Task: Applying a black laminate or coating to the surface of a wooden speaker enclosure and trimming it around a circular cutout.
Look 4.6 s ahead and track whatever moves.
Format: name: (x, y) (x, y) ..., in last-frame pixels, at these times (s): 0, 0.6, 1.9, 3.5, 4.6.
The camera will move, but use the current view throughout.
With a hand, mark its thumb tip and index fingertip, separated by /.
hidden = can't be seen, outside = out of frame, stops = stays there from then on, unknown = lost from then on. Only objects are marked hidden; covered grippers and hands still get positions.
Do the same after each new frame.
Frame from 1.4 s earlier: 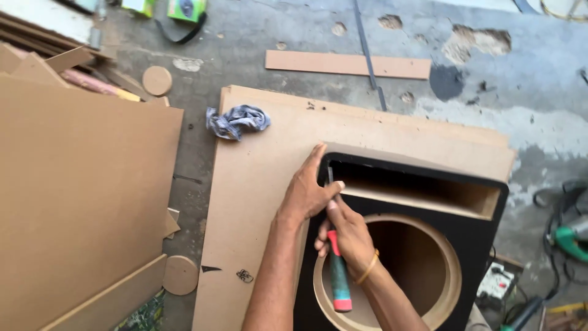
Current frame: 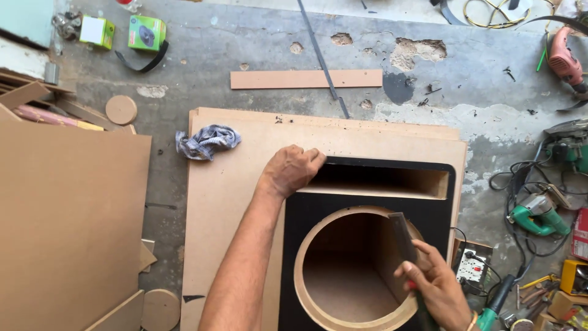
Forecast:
metal file with red and green handle: (412, 271) (489, 199) (388, 149) (326, 194) (390, 136)
black laminated speaker enclosure: (367, 246) (361, 213) (361, 213) (390, 245) (405, 223)
left hand: (310, 158)/(311, 161) (289, 162)/(290, 163) (335, 131)/(319, 132) (402, 164)/(419, 146) (433, 139)/(459, 121)
right hand: (404, 261)/(406, 239) (454, 199)/(442, 175) (361, 150)/(351, 131) (321, 199)/(332, 194) (391, 134)/(408, 139)

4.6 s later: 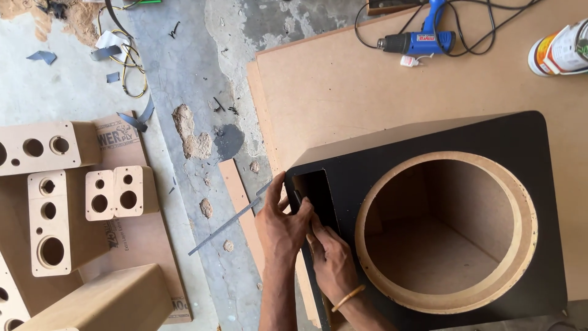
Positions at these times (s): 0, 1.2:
metal file with red and green handle: (314, 241) (317, 218)
black laminated speaker enclosure: (427, 225) (429, 191)
left hand: (307, 201)/(281, 174) (304, 172)/(282, 156)
right hand: (312, 239)/(313, 213) (316, 212)/(312, 188)

